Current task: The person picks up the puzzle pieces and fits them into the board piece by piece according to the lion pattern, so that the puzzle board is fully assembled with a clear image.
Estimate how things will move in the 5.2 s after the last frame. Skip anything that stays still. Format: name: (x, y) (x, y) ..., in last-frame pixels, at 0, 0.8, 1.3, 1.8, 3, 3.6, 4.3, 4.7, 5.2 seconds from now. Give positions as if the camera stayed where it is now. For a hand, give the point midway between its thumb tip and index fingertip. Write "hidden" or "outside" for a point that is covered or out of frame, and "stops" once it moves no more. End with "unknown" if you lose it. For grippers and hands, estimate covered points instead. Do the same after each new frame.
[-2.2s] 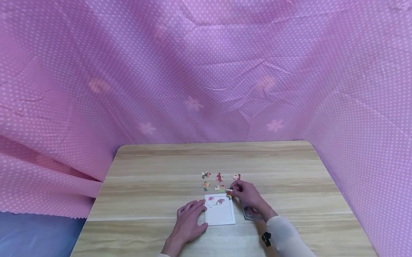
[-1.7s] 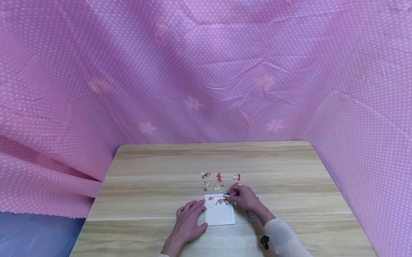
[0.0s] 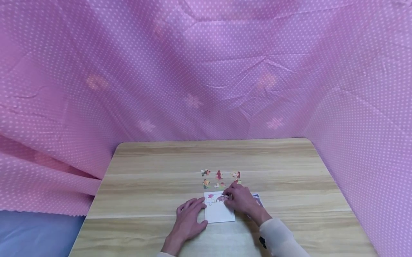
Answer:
right hand: (221, 198) (220, 199) (219, 193) (214, 186) (206, 175) (202, 175) stops

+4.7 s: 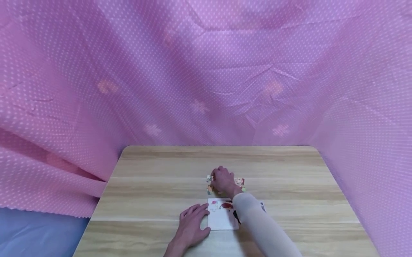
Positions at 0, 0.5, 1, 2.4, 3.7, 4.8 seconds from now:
green, white and orange puzzle piece: (210, 178) (209, 179) (210, 182) (219, 197) (215, 212) (214, 211)
right hand: (208, 180) (207, 178) (208, 180) (217, 196) (213, 208) (210, 210)

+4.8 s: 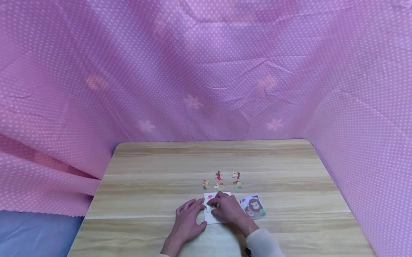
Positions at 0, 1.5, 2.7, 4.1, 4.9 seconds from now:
right hand: (206, 207) (208, 212) (209, 210) (217, 185) (216, 181)

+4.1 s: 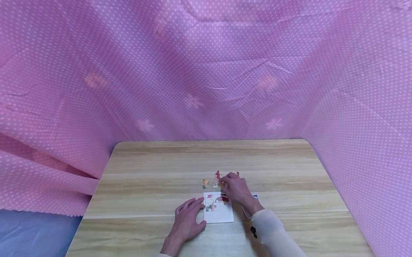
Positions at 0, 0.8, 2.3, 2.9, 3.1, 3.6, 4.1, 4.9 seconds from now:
red lion mane puzzle piece: (218, 175) (218, 175) (220, 178) (220, 180) (219, 179) (217, 177) (216, 179) (216, 190)
right hand: (217, 184) (216, 181) (215, 179) (215, 179) (215, 177) (216, 173) (215, 176) (216, 188)

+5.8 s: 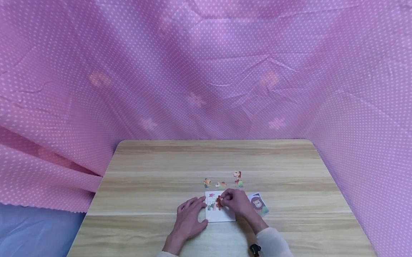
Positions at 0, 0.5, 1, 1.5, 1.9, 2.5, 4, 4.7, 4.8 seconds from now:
right hand: (218, 200) (218, 200) (216, 200) (216, 200) (220, 199) (225, 195) (234, 171) stops

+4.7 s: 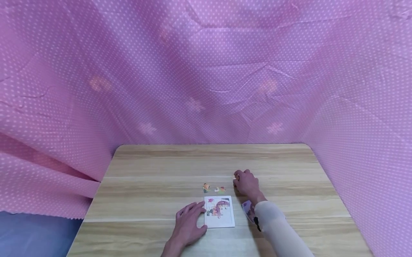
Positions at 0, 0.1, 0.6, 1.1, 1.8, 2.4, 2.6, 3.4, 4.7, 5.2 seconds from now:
cream and red lion face puzzle piece: (236, 178) (236, 178) (235, 177) (236, 179) (236, 182) (234, 182) (234, 183) (233, 193) (227, 206) (225, 207)
right hand: (231, 177) (231, 177) (231, 178) (233, 177) (234, 177) (232, 180) (232, 181) (232, 191) (226, 205) (224, 205)

